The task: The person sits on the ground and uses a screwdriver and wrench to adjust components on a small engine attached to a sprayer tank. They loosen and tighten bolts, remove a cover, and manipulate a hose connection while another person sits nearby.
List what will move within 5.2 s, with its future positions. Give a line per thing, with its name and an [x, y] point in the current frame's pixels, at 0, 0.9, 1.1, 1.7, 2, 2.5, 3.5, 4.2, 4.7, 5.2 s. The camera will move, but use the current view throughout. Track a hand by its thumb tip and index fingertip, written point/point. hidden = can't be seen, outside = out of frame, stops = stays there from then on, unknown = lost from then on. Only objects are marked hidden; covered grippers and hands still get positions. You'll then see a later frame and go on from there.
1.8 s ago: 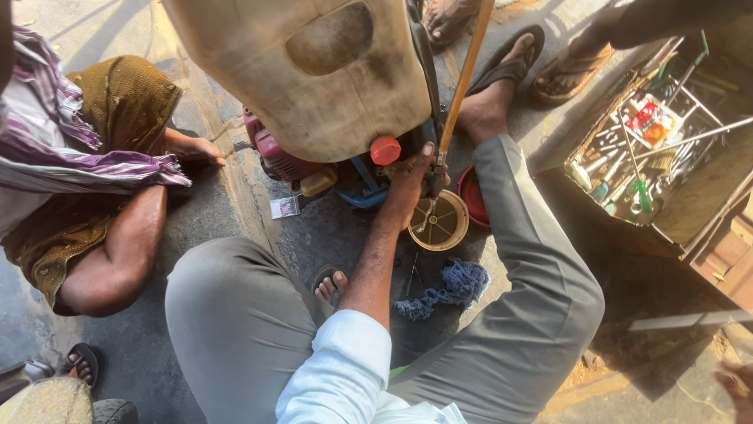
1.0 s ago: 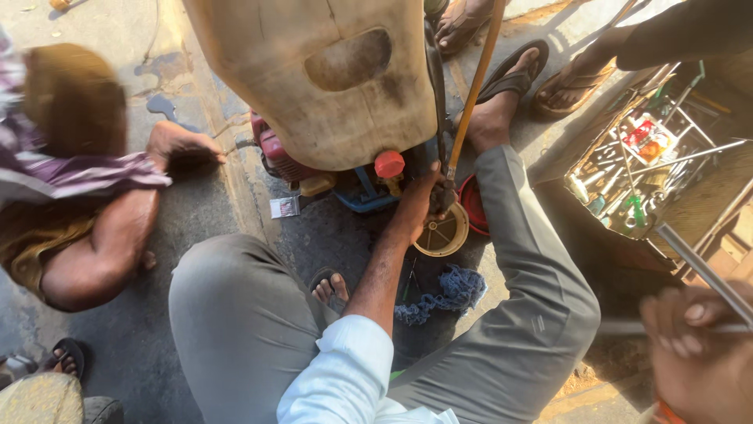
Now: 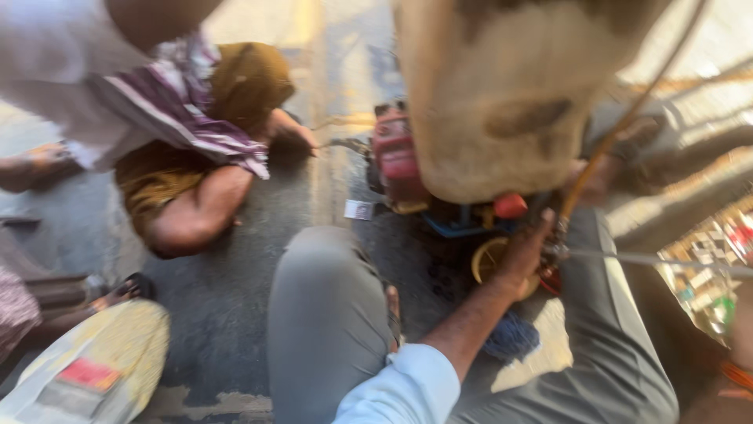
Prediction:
metal T-handle socket wrench: [665, 260] [696, 312] [735, 300] [727, 265] [718, 280] [718, 268] [521, 249] [514, 205] [547, 233] [699, 303]
small black pump valve assembly: [553, 252] [537, 273] [539, 267] [555, 275] [545, 276] [545, 279] [467, 259] [463, 222] [494, 244] [525, 269]
orange hose: [618, 127] [594, 179] [638, 159] [662, 187] [650, 189] [658, 180] [634, 172] [639, 160] [654, 152] [658, 161]
left hand: [549, 214]/[559, 231] [551, 235]/[543, 268] [550, 230]/[546, 264] [565, 240]/[566, 278] [558, 242]/[559, 280] [557, 242]/[558, 279] [476, 233]/[478, 256] [471, 199]/[473, 215] [498, 223]/[505, 250] [531, 247]/[546, 272]
right hand: [750, 192]/[695, 220] [733, 292]/[722, 261] outside outside outside outside [585, 184]/[556, 184] [578, 121]/[540, 131] [606, 151]/[582, 154] outside

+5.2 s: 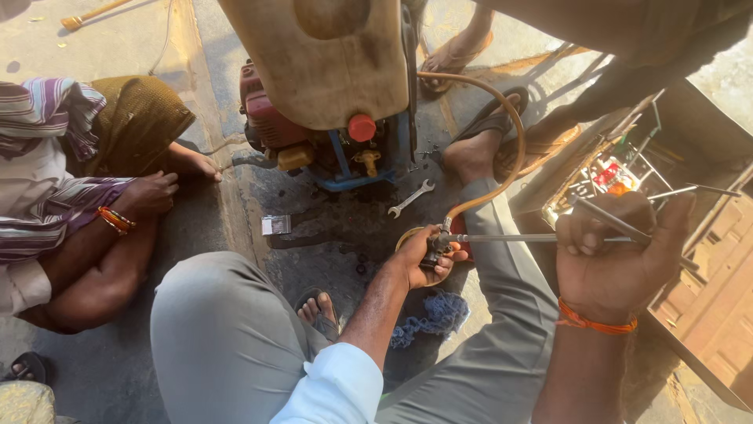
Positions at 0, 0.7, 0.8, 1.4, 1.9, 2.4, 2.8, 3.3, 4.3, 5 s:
metal T-handle socket wrench: [547, 238] [544, 232] [529, 232] [547, 265] [550, 218] [545, 229] [534, 225] [526, 218] [535, 216] [542, 222]
small black pump valve assembly: [437, 246] [435, 239] [436, 244] [448, 259] [452, 255] [452, 251] [448, 248] [449, 251] stops
left hand: [438, 225]/[454, 245] [435, 212]/[446, 236] [433, 209]/[442, 236] [454, 226]/[450, 257] [458, 219]/[462, 255] [453, 218]/[458, 249] [449, 219]/[455, 249] [448, 219]/[453, 249] [447, 219]/[455, 246] [443, 224]/[453, 250]
right hand: [700, 216]/[616, 247] [641, 191]/[620, 186] [611, 186]/[602, 183] [571, 249]/[557, 215] [609, 183]/[601, 173] [623, 196]/[618, 185] [601, 173]/[566, 166] [636, 196]/[576, 173] [611, 194]/[566, 163] [638, 193]/[574, 177]

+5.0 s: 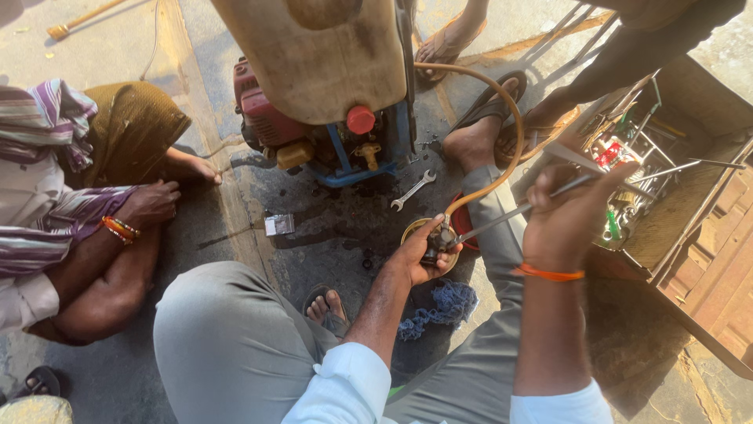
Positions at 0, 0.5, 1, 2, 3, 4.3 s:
metal T-handle socket wrench: [535, 205] [646, 276] [686, 316] hidden hidden hidden
small black pump valve assembly: [441, 241] [435, 240] [436, 243] [462, 238] [438, 250] [435, 255]
orange hose: [518, 119] [525, 125] [543, 129] [486, 195] [518, 128] [509, 128]
left hand: [440, 215]/[452, 241] [439, 214]/[448, 234] [440, 217]/[449, 237] [470, 208]/[486, 230] [436, 230]/[445, 246] [439, 216]/[450, 252]
right hand: [630, 167]/[565, 157] outside [727, 311]/[692, 320] [459, 201]/[453, 206] [449, 234]/[439, 237] [444, 247]/[448, 235]

